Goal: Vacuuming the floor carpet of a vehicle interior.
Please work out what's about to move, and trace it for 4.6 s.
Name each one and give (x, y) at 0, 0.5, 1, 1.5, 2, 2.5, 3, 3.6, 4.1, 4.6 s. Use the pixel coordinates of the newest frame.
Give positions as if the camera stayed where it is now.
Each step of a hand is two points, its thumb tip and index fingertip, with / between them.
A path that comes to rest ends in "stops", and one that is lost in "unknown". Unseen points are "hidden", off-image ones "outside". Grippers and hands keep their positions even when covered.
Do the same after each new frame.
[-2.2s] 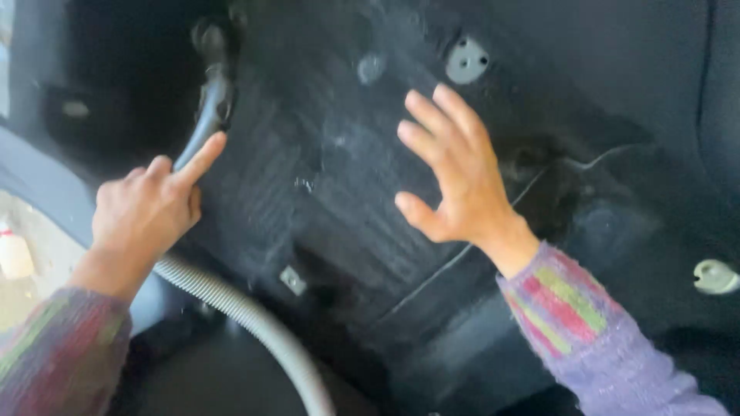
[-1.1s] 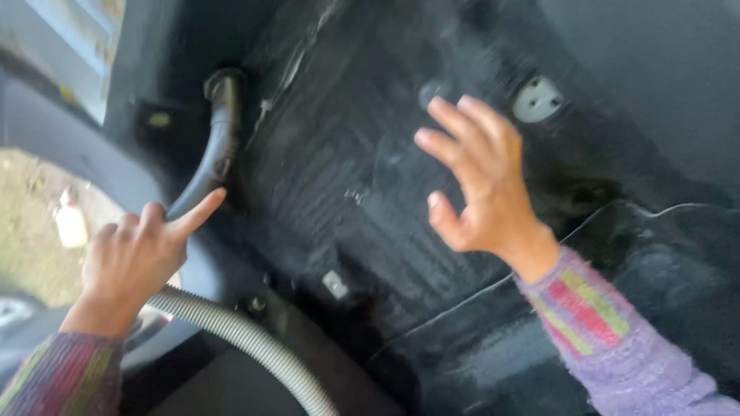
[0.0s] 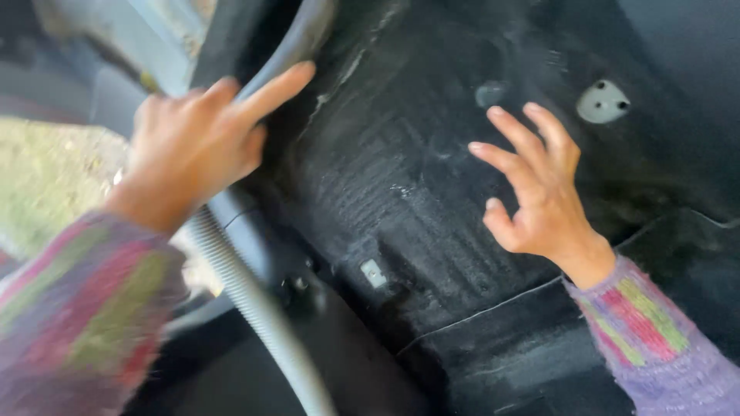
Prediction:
gray vacuum hose with nozzle: (243, 104) (263, 79) (263, 104) (271, 128) (238, 192) (228, 226) (222, 228) (232, 150) (213, 186) (266, 152)
left hand: (257, 123)/(306, 61) (285, 88)/outside (294, 115)/(244, 20) (296, 137)/(240, 61) (259, 196)/(201, 143) (252, 225)/(180, 194) (241, 221)/(169, 193) (236, 163)/(161, 121) (236, 175)/(167, 137) (285, 147)/(222, 91)
right hand: (492, 199)/(472, 149) (487, 199)/(474, 147) (486, 190)/(473, 138) (485, 189)/(469, 141) (473, 185)/(461, 138) (469, 188)/(450, 143) (466, 191)/(442, 149) (458, 190)/(432, 147) (458, 189)/(431, 148) (466, 182)/(439, 140)

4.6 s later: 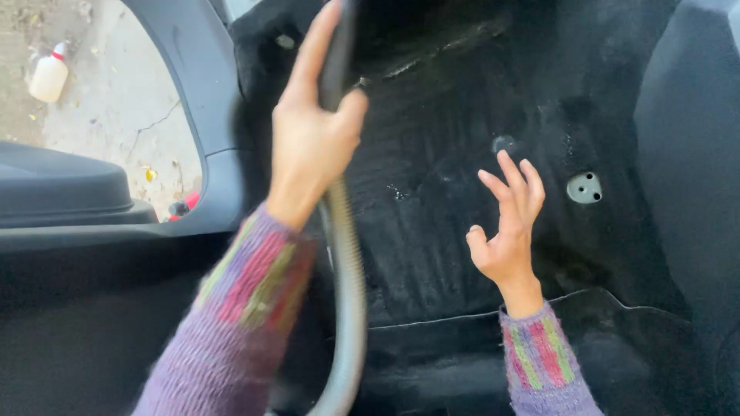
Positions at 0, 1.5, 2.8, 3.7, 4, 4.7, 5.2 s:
gray vacuum hose with nozzle: (332, 92) (336, 143) (255, 101) (285, 111) (401, 118) (308, 141) (369, 131)
left hand: (353, 99)/(330, 6) (336, 144)/(369, 118) (245, 106)/(308, 105) (262, 124)/(318, 130) (378, 123)/(440, 116) (294, 161)/(340, 152) (362, 148)/(408, 135)
right hand: (477, 225)/(478, 176) (514, 229)/(532, 176) (511, 249)/(528, 198) (508, 255)/(530, 205) (503, 260)/(519, 212) (496, 261)/(507, 212) (487, 268)/(495, 219)

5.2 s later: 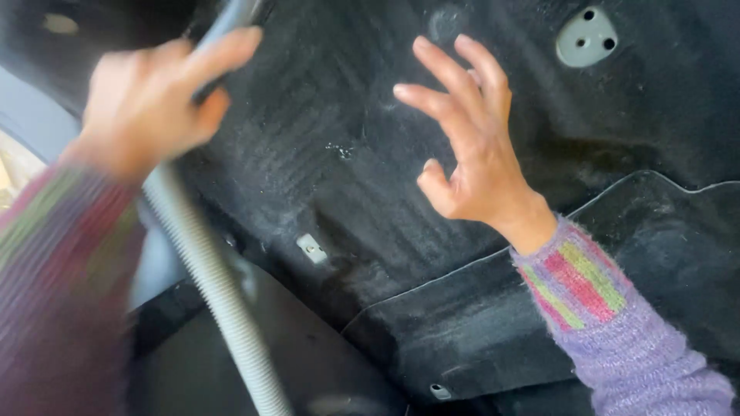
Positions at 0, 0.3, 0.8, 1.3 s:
gray vacuum hose with nozzle: (202, 69) (129, 161) (131, 190) (127, 241)
left hand: (217, 96)/(252, 43) (135, 178)/(174, 142) (139, 201)/(175, 158) (141, 286)/(166, 193)
right hand: (431, 165)/(401, 101) (425, 167)/(406, 99) (438, 167)/(417, 103) (447, 148)/(417, 90)

